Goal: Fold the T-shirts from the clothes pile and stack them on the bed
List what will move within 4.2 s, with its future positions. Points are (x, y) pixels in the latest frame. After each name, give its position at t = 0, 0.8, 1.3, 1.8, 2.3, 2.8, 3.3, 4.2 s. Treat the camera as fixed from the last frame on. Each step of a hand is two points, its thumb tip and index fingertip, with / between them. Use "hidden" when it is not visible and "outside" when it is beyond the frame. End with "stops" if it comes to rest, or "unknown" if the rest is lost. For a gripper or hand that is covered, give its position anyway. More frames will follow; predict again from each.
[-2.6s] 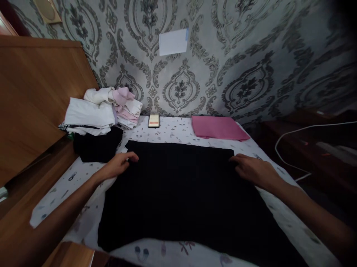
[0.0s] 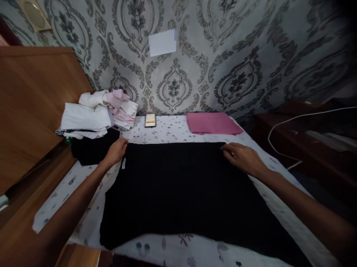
black T-shirt: (181, 187) (177, 186) (173, 183) (181, 187) (176, 188) (176, 188) (176, 185) (175, 169)
left hand: (128, 145)/(131, 146) (140, 150)/(141, 142) (139, 154)/(144, 150) (150, 161)/(150, 150) (137, 159)/(134, 147) (112, 220)/(122, 199) (108, 223)/(130, 221) (125, 152)/(124, 148)
right hand: (224, 151)/(219, 150) (195, 149)/(191, 143) (212, 148)/(216, 141) (210, 150)/(211, 142) (218, 164)/(217, 154) (250, 235)/(239, 213) (280, 249)/(260, 235) (228, 165)/(234, 172)

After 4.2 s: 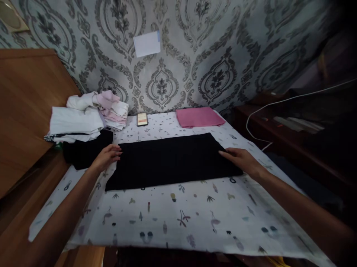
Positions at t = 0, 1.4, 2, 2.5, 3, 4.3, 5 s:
black T-shirt: (170, 161) (156, 163) (158, 162) (171, 160) (172, 160) (178, 158) (176, 161)
right hand: (215, 151)/(220, 157) (231, 159)/(229, 151) (235, 159)/(230, 152) (222, 150)/(220, 146) (221, 150)/(220, 147) (130, 152)/(126, 150) (128, 158)/(125, 152)

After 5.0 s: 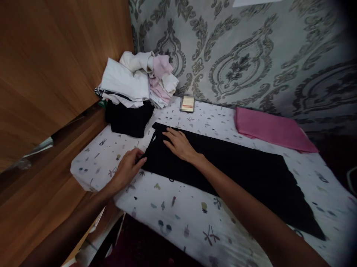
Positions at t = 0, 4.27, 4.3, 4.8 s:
black T-shirt: (226, 172) (217, 169) (217, 169) (225, 171)
left hand: (145, 158)/(145, 155) (153, 164)/(147, 157) (153, 164)/(147, 157) (151, 160)/(148, 158)
right hand: (164, 142)/(161, 134) (324, 218)/(314, 209) (317, 214)/(307, 207) (188, 136)/(192, 147)

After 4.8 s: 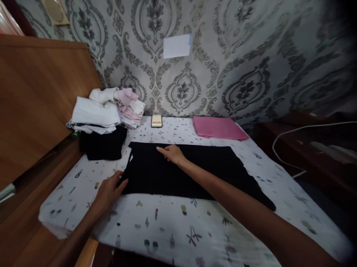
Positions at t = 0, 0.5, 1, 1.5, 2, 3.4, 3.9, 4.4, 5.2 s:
black T-shirt: (190, 171) (186, 171) (181, 168) (171, 168) (173, 169) (174, 168) (177, 170) (193, 174) (186, 174)
right hand: (157, 148)/(163, 157) (160, 151)/(159, 150) (137, 165)/(132, 158) (128, 181)/(122, 185) (152, 172)/(152, 173) (245, 180)/(248, 177) (260, 192)/(272, 198) (267, 201)/(264, 194) (262, 202)/(265, 193)

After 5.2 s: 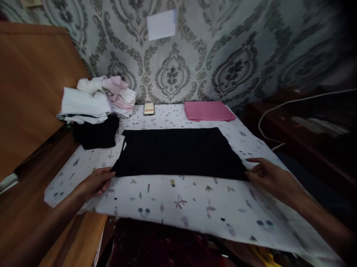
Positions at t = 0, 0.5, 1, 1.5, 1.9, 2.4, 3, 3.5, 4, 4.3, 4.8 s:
left hand: (120, 171)/(112, 175) (111, 185)/(115, 174) (107, 184)/(117, 176) (127, 158)/(132, 149) (144, 157)/(146, 143) (157, 153)/(159, 138) (211, 137)/(211, 128) (225, 134)/(224, 128) (146, 137)/(141, 129) (144, 137)/(140, 130) (213, 131)/(213, 132)
right hand: (240, 170)/(244, 163) (126, 175)/(118, 169) (125, 185)/(114, 176) (139, 166)/(134, 160) (152, 169)/(148, 158) (200, 169)/(197, 153) (211, 150)/(214, 137) (213, 151)/(214, 141) (205, 139)/(206, 131) (209, 136)/(208, 130) (255, 165)/(247, 164)

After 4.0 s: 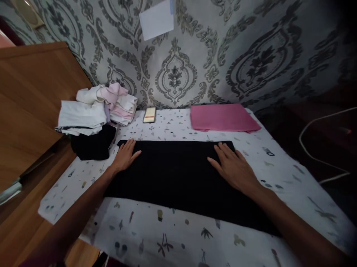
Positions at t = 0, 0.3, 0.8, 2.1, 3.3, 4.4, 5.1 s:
black T-shirt: (178, 174) (178, 174) (168, 174) (176, 175) (150, 172) (144, 171) (146, 175)
left hand: (138, 150)/(135, 141) (136, 151)/(135, 142) (216, 152)/(217, 151) (241, 160)/(238, 162) (156, 143)/(161, 141) (153, 142)/(156, 142) (169, 161)/(168, 145)
right hand: (208, 158)/(212, 146) (213, 154)/(214, 145) (280, 213)/(268, 205) (272, 215)/(271, 209) (169, 204)/(160, 206) (141, 202)/(142, 200) (179, 143)/(178, 138)

